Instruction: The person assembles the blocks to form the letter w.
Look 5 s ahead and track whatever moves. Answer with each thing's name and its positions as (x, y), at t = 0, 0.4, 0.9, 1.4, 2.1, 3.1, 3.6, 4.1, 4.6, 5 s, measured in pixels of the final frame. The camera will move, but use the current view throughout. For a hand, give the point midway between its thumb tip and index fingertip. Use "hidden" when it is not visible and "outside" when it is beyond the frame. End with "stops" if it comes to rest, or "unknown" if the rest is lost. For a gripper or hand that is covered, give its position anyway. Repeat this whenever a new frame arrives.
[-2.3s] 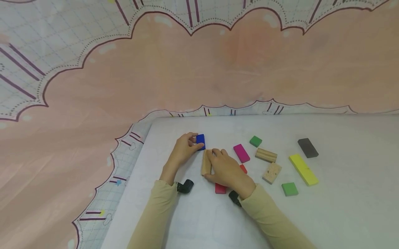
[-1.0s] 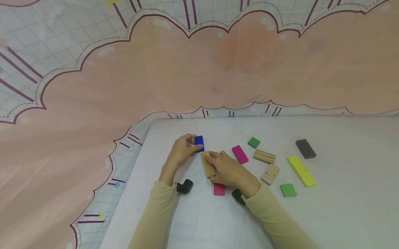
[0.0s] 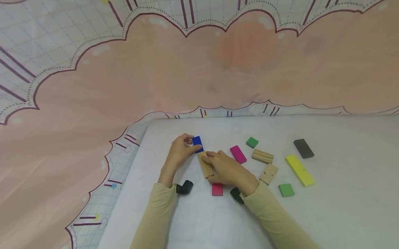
left hand: (193, 142) (192, 142) (193, 143) (193, 143) (192, 142) (193, 148) (198, 155) (199, 159) (200, 159) unknown
right hand: (200, 167) (199, 167) (198, 167) (198, 167) (199, 166) (203, 169) (206, 172) (210, 176) (212, 177) (211, 180)

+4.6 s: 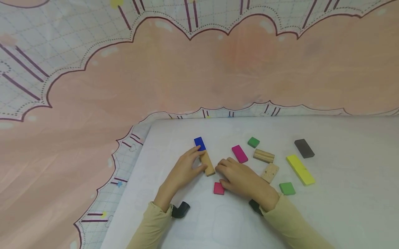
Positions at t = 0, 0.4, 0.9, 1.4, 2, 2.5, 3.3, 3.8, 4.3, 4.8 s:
pinkish-red square block: (219, 188) (219, 188) (219, 188) (219, 188) (219, 187) (218, 185) (218, 181) (218, 179) stops
right hand: (214, 176) (213, 179) (212, 185) (212, 188) (213, 188) (213, 187) (213, 182) (213, 181) (213, 179) (213, 178)

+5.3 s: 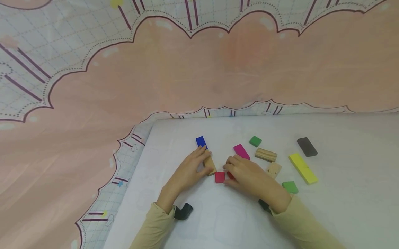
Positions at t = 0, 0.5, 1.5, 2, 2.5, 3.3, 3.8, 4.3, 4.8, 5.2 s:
red rectangular block: (231, 176) (231, 176) (233, 174) (232, 173) (232, 170) (230, 170) (229, 168) stops
right hand: (221, 178) (226, 177) (228, 175) (228, 172) (228, 171) (226, 171) (224, 169) stops

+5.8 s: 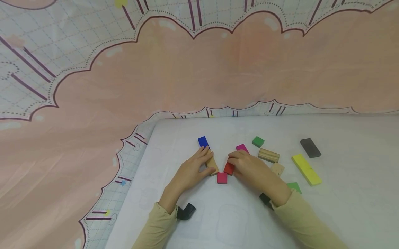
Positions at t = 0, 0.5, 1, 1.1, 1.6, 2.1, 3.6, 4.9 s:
magenta rectangular block: (242, 148) (242, 148) (242, 148) (242, 148) (242, 157) (242, 155) (240, 149) (238, 147)
right hand: (226, 168) (229, 163) (234, 160) (235, 159) (238, 157) (238, 156) (233, 152) (231, 147)

